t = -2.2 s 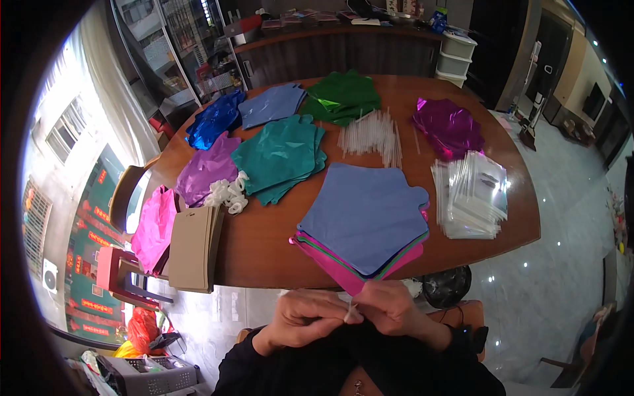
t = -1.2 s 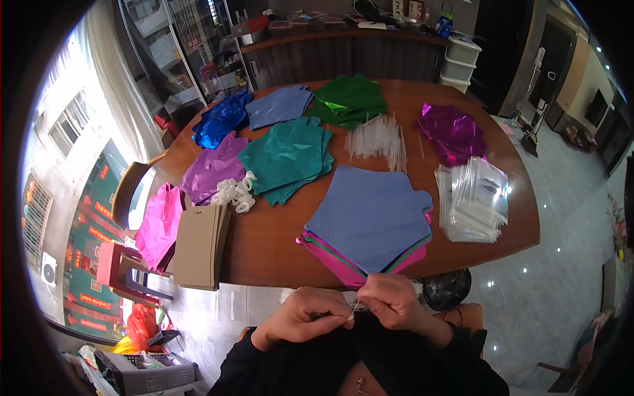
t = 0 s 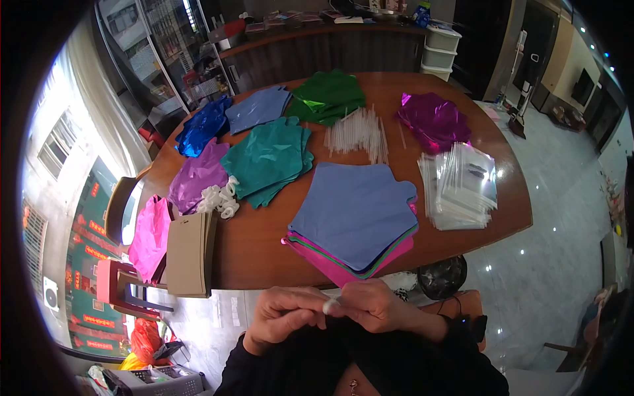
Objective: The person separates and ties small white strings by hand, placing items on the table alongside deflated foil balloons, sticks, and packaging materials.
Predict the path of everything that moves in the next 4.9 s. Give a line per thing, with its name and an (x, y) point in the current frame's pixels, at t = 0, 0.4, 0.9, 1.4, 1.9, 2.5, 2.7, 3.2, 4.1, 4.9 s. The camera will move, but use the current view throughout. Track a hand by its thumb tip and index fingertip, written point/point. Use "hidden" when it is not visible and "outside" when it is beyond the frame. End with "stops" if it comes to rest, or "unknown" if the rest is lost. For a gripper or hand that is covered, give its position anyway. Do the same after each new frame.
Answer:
white string: (329, 306) (340, 312) (340, 303) (335, 283) (323, 270) (336, 305) (339, 318) (337, 309) (339, 321) (338, 304)
left hand: (320, 323)/(331, 316) (326, 314)/(343, 305) (322, 299)/(336, 292) (320, 290)/(332, 281) (316, 305)/(331, 288) (321, 310)/(342, 294) (317, 334)/(341, 326) (319, 329)/(335, 322) (327, 327)/(341, 323) (322, 303)/(331, 294)

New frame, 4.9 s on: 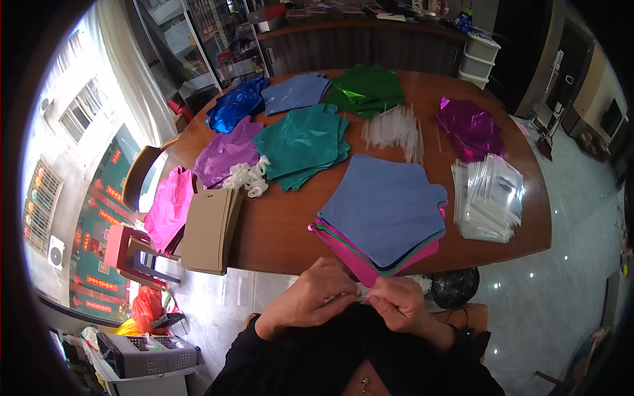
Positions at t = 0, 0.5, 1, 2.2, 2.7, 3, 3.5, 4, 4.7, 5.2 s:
white string: (361, 298) (361, 297) (362, 300) (360, 284) (364, 287) (363, 288) (347, 256) (356, 265) (362, 285) (358, 278)
left hand: (344, 296)/(355, 287) (342, 296)/(358, 285) (345, 304)/(363, 295) (348, 307)/(368, 297) (351, 307)/(369, 300) (348, 292)/(365, 286) (344, 270)/(353, 264) (350, 276)/(359, 272) (353, 282)/(362, 281) (358, 281)/(360, 279)
right hand: (365, 302)/(365, 303) (364, 302)/(365, 305) (369, 295)/(369, 298) (365, 289)/(366, 291) (366, 297)/(365, 300) (369, 294)/(368, 296) (374, 290)/(370, 293) (372, 266)/(366, 255) (364, 291)/(371, 287) (364, 289)/(367, 291)

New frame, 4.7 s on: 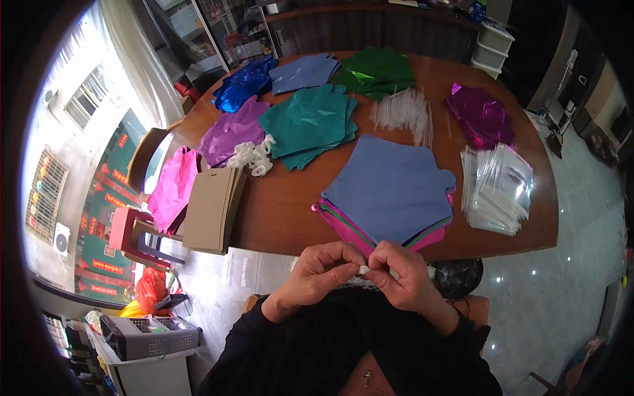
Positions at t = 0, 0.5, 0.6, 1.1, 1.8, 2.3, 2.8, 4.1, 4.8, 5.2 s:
white string: (364, 269) (360, 262) (361, 267) (366, 268) (262, 146) hidden hidden hidden hidden hidden
left hand: (354, 266)/(364, 265) (360, 265)/(362, 263) (357, 263)/(356, 260) (357, 271)/(353, 266) (261, 155)/(258, 150) (245, 177)/(246, 165) (268, 246)/(277, 241) (282, 285)/(289, 283) unknown
right hand: (366, 276)/(373, 272) (366, 273)/(369, 275) (367, 271)/(371, 274) (370, 275)/(377, 270) (402, 268)/(393, 266) (414, 286)/(410, 282) (406, 281)/(405, 278) (358, 268)/(359, 267) (334, 298)/(331, 298) (341, 299)/(340, 299)

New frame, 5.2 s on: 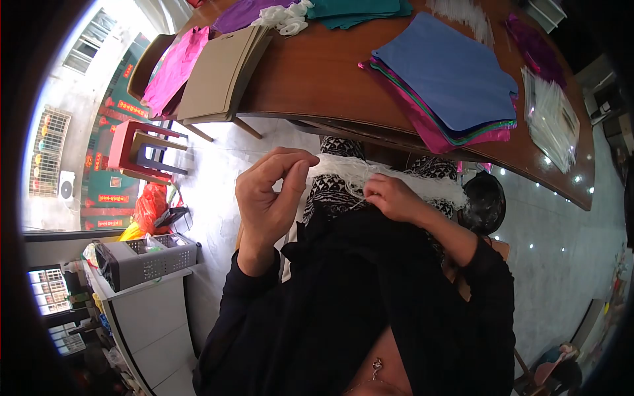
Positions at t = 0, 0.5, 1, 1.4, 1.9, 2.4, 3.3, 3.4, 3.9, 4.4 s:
white string: (357, 204) (402, 212) (400, 228) hidden hidden hidden (488, 168) (492, 162) (473, 84) (456, 116)
left hand: (304, 169)/(313, 164) (328, 163)/(339, 159) (360, 212)/(372, 212) (207, 162)/(210, 165) (171, 175)/(170, 182) (167, 149)/(165, 144) (459, 168)/(473, 161) (464, 174)/(478, 169) (486, 108)/(504, 84) (447, 106)/(452, 106)
right hand: (370, 200)/(370, 199) (429, 221)/(428, 222) (427, 245)/(434, 244) (428, 216)/(425, 212) (420, 165)/(421, 165) (420, 158)/(421, 158) (503, 176)/(507, 174) (501, 159)/(505, 158) (460, 131)/(464, 120) (470, 128)/(469, 118)

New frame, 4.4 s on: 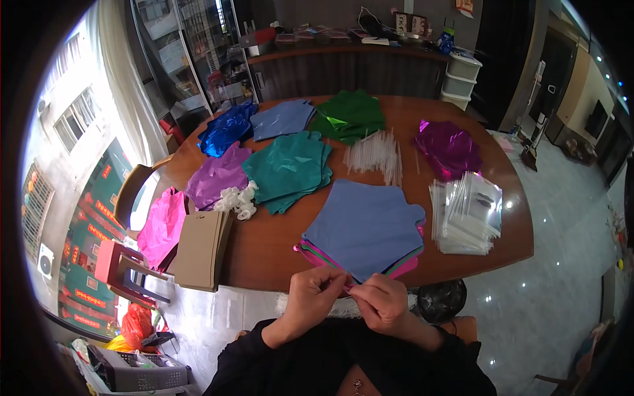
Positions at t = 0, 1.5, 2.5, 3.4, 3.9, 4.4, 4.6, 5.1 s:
white string: (348, 288) (356, 291) (344, 286) (361, 295) (354, 272) (348, 272) (351, 303) (349, 291)
left hand: (343, 282)/(347, 279) (341, 290)/(356, 284) (338, 299)/(347, 294) (342, 300)/(358, 293) (337, 290)/(355, 283) (337, 298)/(349, 293) (337, 303)/(352, 301) (336, 295)/(352, 290)
right hand: (357, 293)/(351, 291) (361, 303)/(361, 306) (349, 308)/(347, 310) (362, 303)/(361, 306) (356, 307)/(356, 310) stops

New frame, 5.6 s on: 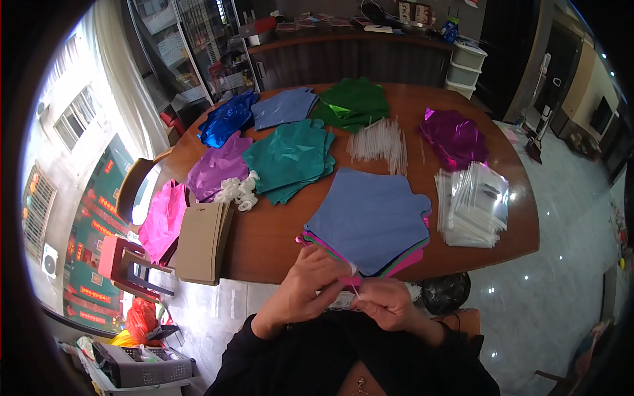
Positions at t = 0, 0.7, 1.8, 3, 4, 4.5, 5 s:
white string: (353, 269) (355, 300) (356, 299) (358, 297) (356, 281) (355, 258) (351, 259)
left hand: (338, 289)/(350, 285) (339, 302)/(354, 299) (338, 298)/(355, 297) (342, 309)/(357, 304) (343, 287)/(355, 281) (349, 277)/(359, 267) (346, 285)/(356, 275)
right hand: (356, 302)/(357, 305) (360, 295)/(361, 299) (358, 295)/(361, 298) (358, 294)/(360, 299) (363, 286)/(361, 289) (360, 284)/(359, 289) (356, 282)/(355, 285)

